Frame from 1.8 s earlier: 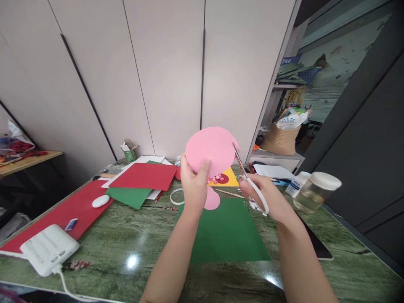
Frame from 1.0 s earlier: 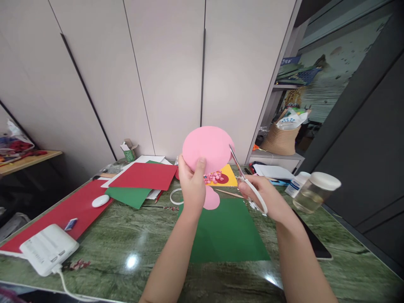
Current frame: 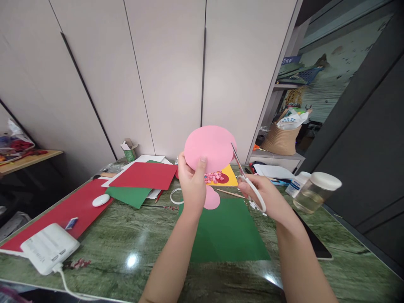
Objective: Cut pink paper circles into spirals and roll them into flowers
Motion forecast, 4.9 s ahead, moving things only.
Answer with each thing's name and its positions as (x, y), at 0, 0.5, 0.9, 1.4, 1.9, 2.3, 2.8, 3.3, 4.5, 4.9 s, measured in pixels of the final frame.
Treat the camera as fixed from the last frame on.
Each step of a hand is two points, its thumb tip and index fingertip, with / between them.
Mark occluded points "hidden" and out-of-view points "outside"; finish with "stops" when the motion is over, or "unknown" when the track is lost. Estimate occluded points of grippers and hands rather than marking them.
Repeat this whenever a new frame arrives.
left hand: (204, 156)/(197, 152) (205, 156)/(199, 152) (207, 157)/(201, 153) (204, 156)/(198, 153) (225, 163)/(216, 158) (226, 163)/(219, 158) (224, 162)/(216, 153) (220, 160)/(210, 152) (217, 159)/(207, 150) (221, 160)/(213, 157)

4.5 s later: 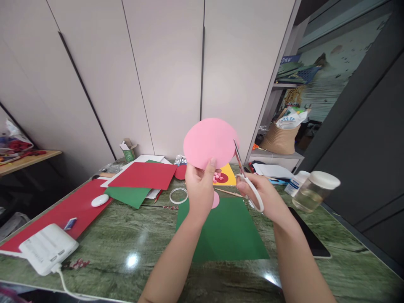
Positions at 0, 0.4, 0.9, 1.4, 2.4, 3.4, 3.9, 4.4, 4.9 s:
left hand: (215, 158)/(205, 150) (219, 160)/(211, 157) (217, 159)/(209, 155) (216, 158)/(208, 153) stops

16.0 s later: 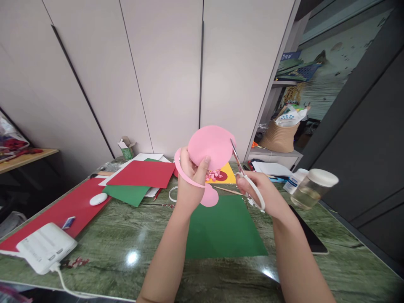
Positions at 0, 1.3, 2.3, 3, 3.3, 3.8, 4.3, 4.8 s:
left hand: (211, 156)/(202, 152) (208, 157)/(201, 160) (201, 153)/(197, 152) (208, 155)/(204, 154) stops

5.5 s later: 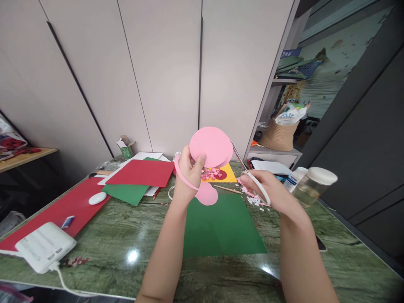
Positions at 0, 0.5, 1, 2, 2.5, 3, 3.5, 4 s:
large pink paper circle: (210, 146) (212, 147) (212, 147) (211, 144) (215, 146) (221, 150) stops
white-handled scissors: (246, 170) (246, 168) (265, 186) (255, 172) (254, 172) stops
left hand: (207, 153)/(202, 152) (208, 153)/(203, 153) (209, 153)/(204, 153) (209, 153)/(203, 149) (216, 156)/(210, 148) (222, 160)/(216, 154) (221, 160)/(215, 151) (218, 158)/(213, 152)
right hand: (238, 179)/(252, 191) (239, 177)/(254, 189) (257, 184)/(268, 188) (265, 189)/(248, 193) (261, 184)/(243, 187) (262, 181)/(243, 184) (260, 181)/(254, 194) (258, 181)/(247, 190)

